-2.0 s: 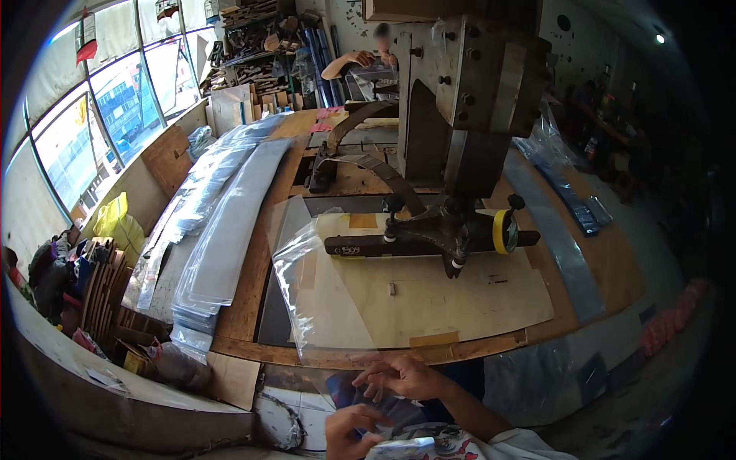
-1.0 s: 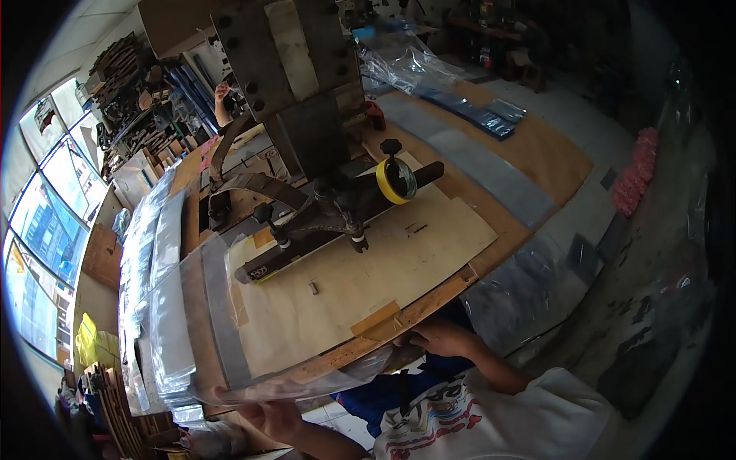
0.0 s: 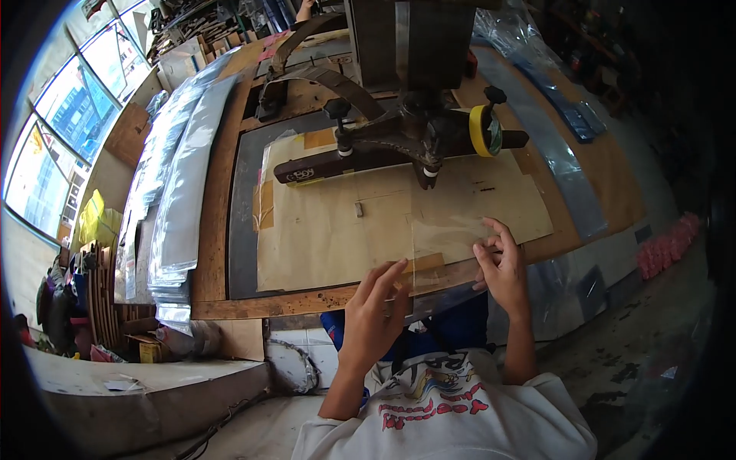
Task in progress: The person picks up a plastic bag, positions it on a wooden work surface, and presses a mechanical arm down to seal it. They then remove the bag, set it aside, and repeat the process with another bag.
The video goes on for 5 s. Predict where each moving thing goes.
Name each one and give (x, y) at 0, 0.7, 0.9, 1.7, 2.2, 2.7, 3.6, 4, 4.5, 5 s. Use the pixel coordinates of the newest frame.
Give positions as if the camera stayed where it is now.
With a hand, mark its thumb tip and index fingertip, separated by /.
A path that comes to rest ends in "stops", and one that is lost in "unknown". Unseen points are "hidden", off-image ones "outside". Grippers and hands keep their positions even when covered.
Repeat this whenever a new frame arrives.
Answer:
clear plastic bag: (446, 255) (404, 231) (402, 219) (391, 203) (392, 205) (388, 207) (385, 208) (392, 205) stops
left hand: (404, 290)/(398, 253) (411, 249)/(384, 206) (404, 233)/(378, 193) (395, 232)/(360, 180) (398, 254)/(370, 194) (398, 243)/(368, 190) (386, 224)/(354, 185) (281, 112)/(281, 115) (324, 144)/(346, 136) (329, 143)/(348, 135)
right hand: (477, 246)/(480, 225) (425, 246)/(419, 214) (419, 229)/(413, 196) (406, 241)/(398, 202) (405, 230)/(396, 199) (407, 228)/(395, 199) (415, 250)/(404, 220) (416, 250)/(406, 220) (424, 243)/(418, 223) (421, 247)/(407, 224)

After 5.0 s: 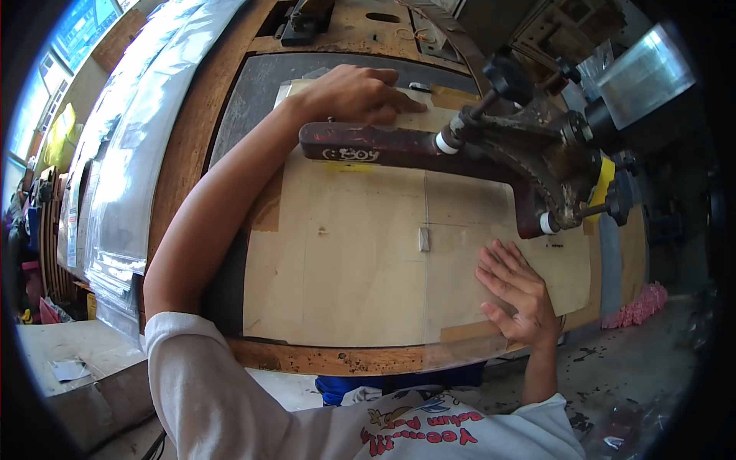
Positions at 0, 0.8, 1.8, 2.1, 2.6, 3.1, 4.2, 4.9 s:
clear plastic bag: (466, 242) (461, 247) (462, 247) (459, 248) (461, 253) (477, 256) (474, 254) (480, 259)
left hand: (390, 110)/(422, 108) (395, 105)/(401, 101) (391, 100)/(410, 100) (384, 97)/(400, 98) (391, 103)/(405, 102) (263, 116)/(274, 115) (361, 314)/(359, 302) (363, 312)/(362, 297)
right hand: (484, 307)/(477, 272) (479, 314)/(469, 277) (471, 328)/(462, 290) (471, 327)/(464, 290) (462, 352)/(459, 317) (464, 373)/(463, 349) (482, 343)/(483, 323) (489, 339)/(485, 324)

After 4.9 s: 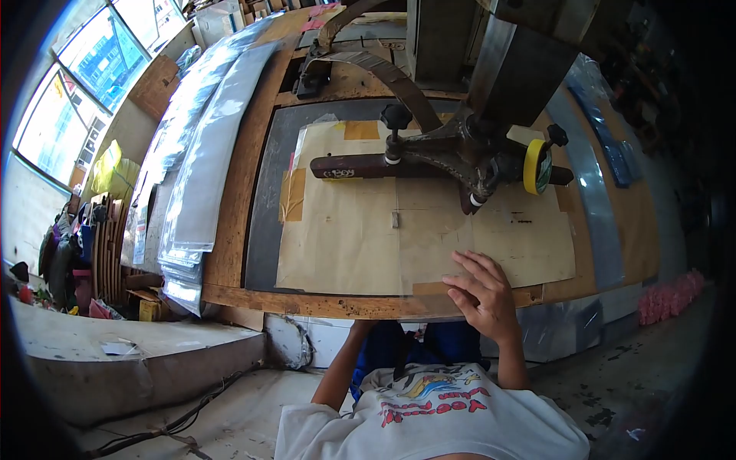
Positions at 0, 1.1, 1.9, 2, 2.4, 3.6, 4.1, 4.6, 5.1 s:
clear plastic bag: (435, 230) (428, 233) (427, 235) (431, 235) (467, 288) (625, 209) (588, 183) (585, 170) (589, 185)
left hand: (385, 306)/(384, 294) (379, 321)/(392, 312) (411, 318)/(415, 322) (420, 322)/(421, 330) (465, 368)/(470, 330) unknown
right hand: (452, 293)/(448, 281) (453, 294)/(451, 282) (432, 269)/(428, 235) (440, 269)/(439, 235) (495, 348)/(508, 323) (652, 264)/(644, 264) (618, 218)/(614, 225) (621, 213)/(624, 207) (614, 298)/(615, 290)

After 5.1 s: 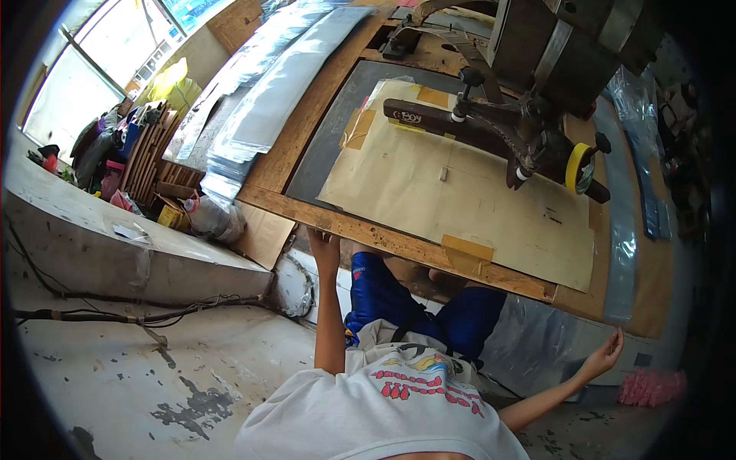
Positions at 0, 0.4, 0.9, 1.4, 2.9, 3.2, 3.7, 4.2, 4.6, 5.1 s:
clear plastic bag: (285, 80) (285, 80) (285, 80) (291, 70) (411, 268) (359, 209) (311, 225) (460, 295) (479, 262) (475, 220)
left hand: (337, 227)/(313, 212) (334, 223)/(325, 212) (321, 248)/(318, 234) (258, 134)/(249, 132) (351, 257)/(398, 221) (349, 220)/(337, 153) (344, 267)/(359, 239) (468, 288)/(476, 255) (447, 310)/(457, 310) (446, 263)/(446, 244)
right hand: (616, 335)/(618, 329) (615, 331)/(618, 324) (619, 337)/(623, 331) (627, 351)/(632, 343) (503, 355)/(485, 346) (519, 332)/(511, 320) (481, 301)/(482, 286) (505, 322)/(506, 304) (519, 280)/(526, 268) (474, 274)/(493, 236)

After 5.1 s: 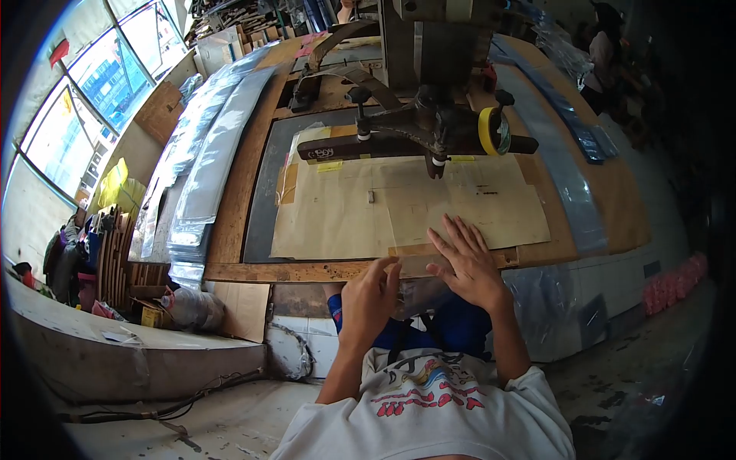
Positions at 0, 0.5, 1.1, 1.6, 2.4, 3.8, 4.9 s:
clear plastic bag: (420, 224) (413, 209) (409, 208) (412, 207) (405, 195) (410, 204) (410, 204)
left hand: (396, 269)/(390, 253) (402, 223)/(392, 192) (395, 207)/(386, 183) (398, 205)/(378, 180) (342, 119)/(352, 115) (352, 132)/(368, 127) (355, 131)/(368, 129)
right hand: (429, 269)/(433, 230) (420, 222)/(423, 193) (416, 207)/(412, 183) (414, 212)/(411, 189) (415, 209)/(409, 186) (418, 232)/(414, 205) (419, 233)/(418, 208)

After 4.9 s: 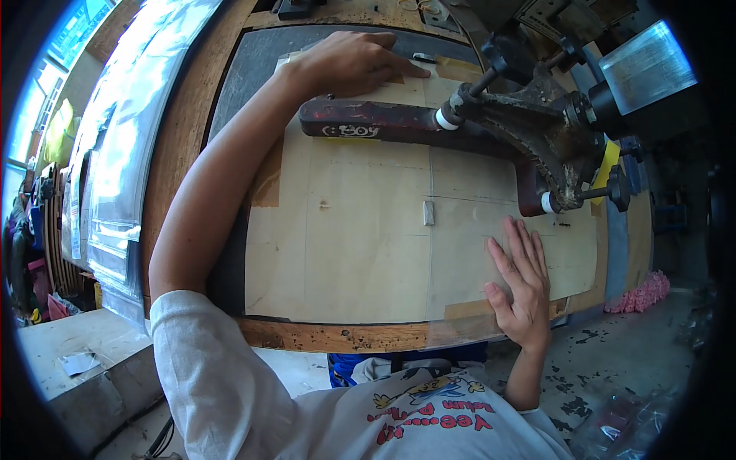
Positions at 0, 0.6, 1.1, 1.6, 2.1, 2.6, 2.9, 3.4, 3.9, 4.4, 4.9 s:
clear plastic bag: (469, 219) (466, 223) (466, 224) (466, 225) (471, 225) (477, 228) (479, 228) (470, 219) (481, 233) stops
left hand: (398, 72)/(420, 73) (393, 71)/(411, 61) (394, 70)/(417, 69) (395, 70)/(416, 70) (381, 60)/(395, 60) (243, 285)/(265, 285) (467, 358)/(485, 324) (458, 358)/(484, 337) (450, 377)/(472, 365) (414, 358)/(403, 348) (418, 362)/(406, 349)
right hand: (487, 284)/(488, 241) (477, 292)/(485, 241) (471, 297)/(483, 239) (446, 323)/(432, 296) (452, 346)/(441, 324) (538, 296)/(534, 283) (529, 306)/(531, 285) (524, 326)/(523, 289) (526, 323)/(521, 293) (532, 316)/(526, 297) (530, 321)/(524, 305)

